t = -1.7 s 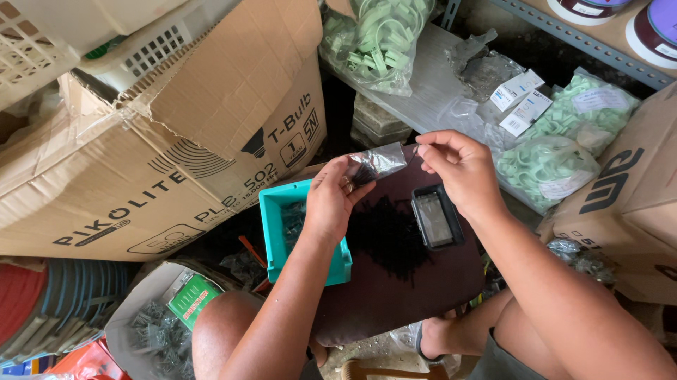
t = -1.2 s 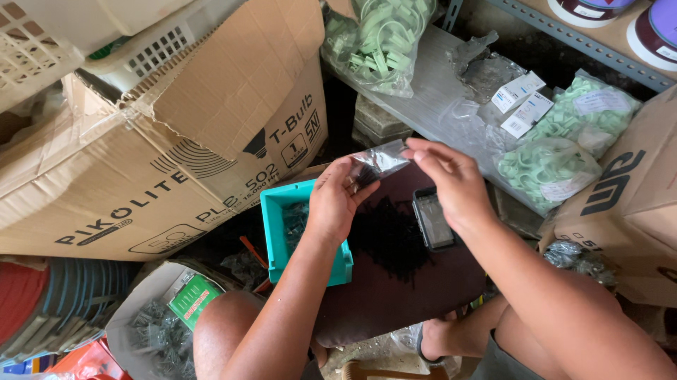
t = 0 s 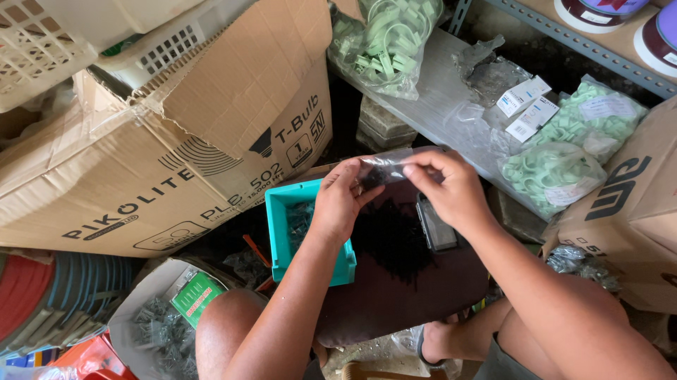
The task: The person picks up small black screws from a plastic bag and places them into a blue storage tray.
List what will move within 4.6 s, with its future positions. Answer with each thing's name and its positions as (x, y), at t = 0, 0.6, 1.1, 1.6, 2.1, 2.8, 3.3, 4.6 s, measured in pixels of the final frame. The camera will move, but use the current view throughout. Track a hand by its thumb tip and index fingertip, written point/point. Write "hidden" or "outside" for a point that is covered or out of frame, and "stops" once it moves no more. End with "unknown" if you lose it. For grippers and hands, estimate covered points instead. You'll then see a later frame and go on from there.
small clear plastic bag of black screws: (383, 169) (373, 161) (372, 160) (372, 159) (381, 161) (382, 166) (383, 168) (370, 161)
left hand: (355, 164)/(367, 159) (344, 158)/(355, 154) (341, 159)/(353, 155) (340, 159)/(351, 155) (347, 161)/(360, 157) (358, 162)/(369, 157) (358, 164)/(372, 157) (342, 158)/(356, 151)
right hand: (403, 169)/(403, 161) (383, 224)/(381, 224) (380, 227)/(376, 222) (379, 189)/(380, 182) (429, 147)/(434, 138) (404, 168)/(393, 156) (399, 180)/(392, 161) (388, 212)/(386, 210)

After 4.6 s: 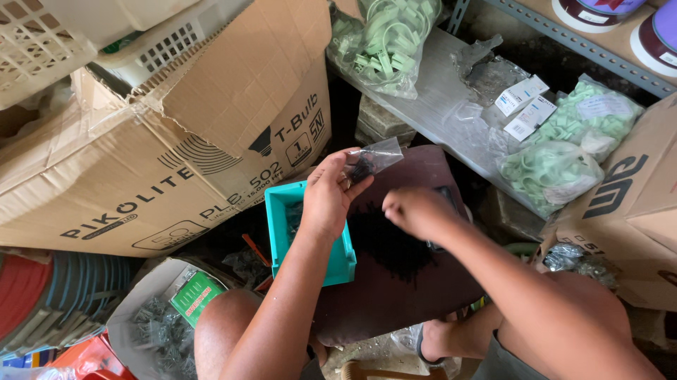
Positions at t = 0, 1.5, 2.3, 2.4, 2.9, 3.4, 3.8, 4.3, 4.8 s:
right hand: (389, 211)/(387, 209) (388, 202)/(381, 188) (418, 152)/(422, 141) (415, 153)/(415, 142) (390, 178)/(383, 156) (402, 173)/(398, 162) (403, 173)/(402, 168) (387, 232)/(379, 232) (393, 227)/(388, 227)

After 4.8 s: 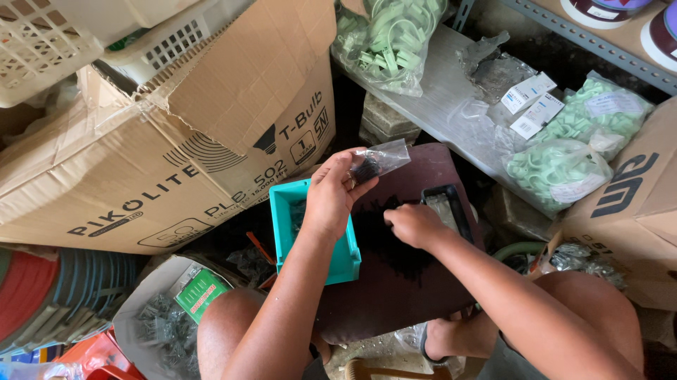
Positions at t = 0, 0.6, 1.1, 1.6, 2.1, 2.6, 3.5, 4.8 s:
small black screw: hidden (409, 166) (424, 146) hidden hidden hidden hidden hidden
left hand: (347, 156)/(362, 151) (347, 157)/(360, 150) (352, 158)/(366, 150) (357, 160)/(370, 153) (369, 160)/(374, 153) (379, 164)/(382, 159) (345, 154)/(359, 147) (340, 154)/(354, 149)
right hand: (397, 226)/(392, 226) (408, 174)/(408, 162) (428, 148)/(435, 138) (407, 165)/(399, 152) (406, 169)/(396, 153) (400, 174)/(390, 158) (399, 199)/(400, 202) (405, 212)/(408, 220)

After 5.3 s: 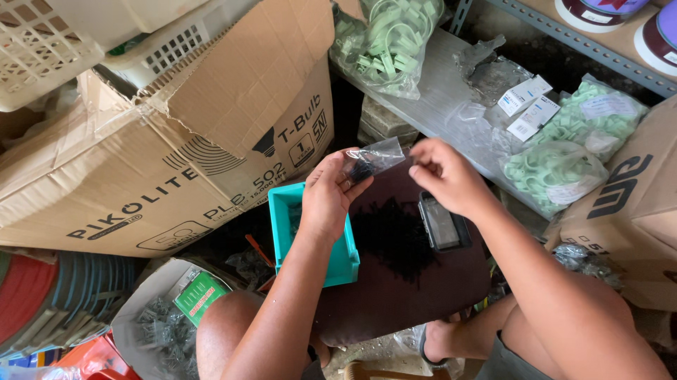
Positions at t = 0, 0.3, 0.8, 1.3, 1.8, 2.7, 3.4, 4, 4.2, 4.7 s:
small clear plastic bag of black screws: (373, 159) (384, 164) (387, 166) (384, 166) (383, 170) (372, 162) (374, 161) (373, 159) (379, 162) (387, 165)
left hand: (339, 157)/(354, 151) (349, 160)/(364, 153) (353, 162)/(367, 155) (355, 162)/(369, 154) (360, 162)/(374, 156) (341, 157)/(355, 152) (341, 157)/(356, 152) (339, 156)/(354, 150) (344, 158)/(359, 153) (353, 159)/(367, 154)
right hand: (413, 171)/(414, 152) (428, 150)/(430, 139) (413, 157)/(416, 146) (411, 162)/(405, 147) (391, 178)/(386, 164) (389, 236)/(397, 238) (392, 239)/(392, 243) (416, 160)/(409, 151) (442, 145)/(439, 134) (432, 149)/(436, 140)

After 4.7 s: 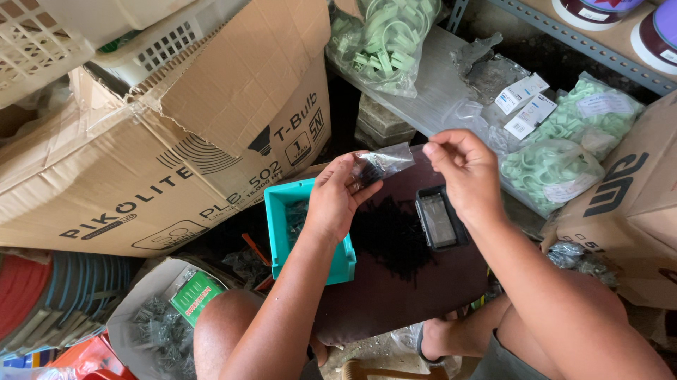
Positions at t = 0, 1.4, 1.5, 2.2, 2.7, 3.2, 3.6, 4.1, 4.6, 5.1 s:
left hand: (349, 158)/(363, 152) (356, 160)/(372, 154) (355, 161)/(370, 156) (341, 157)/(354, 151) (341, 157)/(355, 152) (339, 156)/(353, 151) (347, 157)/(360, 150) (351, 158)/(365, 152) (353, 158)/(368, 152) (368, 162)/(377, 156)
right hand: (428, 147)/(433, 138) (405, 168)/(402, 159) (412, 161)/(407, 153) (380, 228)/(382, 229) (377, 230)/(377, 230) (390, 183)/(387, 176) (422, 151)/(424, 135) (425, 154)/(411, 147) (415, 157)/(399, 146) (401, 173)/(394, 155)

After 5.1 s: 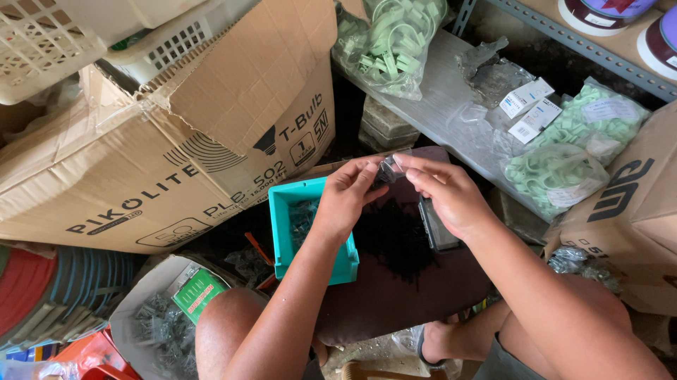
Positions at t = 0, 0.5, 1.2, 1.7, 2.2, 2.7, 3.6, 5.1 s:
small clear plastic bag of black screws: (388, 169) (391, 166) (389, 168) (376, 160) (375, 161) (374, 160) (386, 166) (387, 174)
left hand: (373, 163)/(382, 157) (371, 163)/(377, 160) (360, 161)/(372, 156) (345, 155)/(358, 151) (343, 156)/(357, 151) (343, 156)/(358, 151) (363, 163)/(373, 155) (392, 179)/(390, 166)
right hand: (406, 174)/(399, 156) (406, 174)/(406, 157) (415, 165)/(414, 166) (379, 221)/(383, 223) (376, 231)/(376, 231) (387, 209)/(390, 208) (421, 160)/(411, 149) (395, 186)/(389, 168)

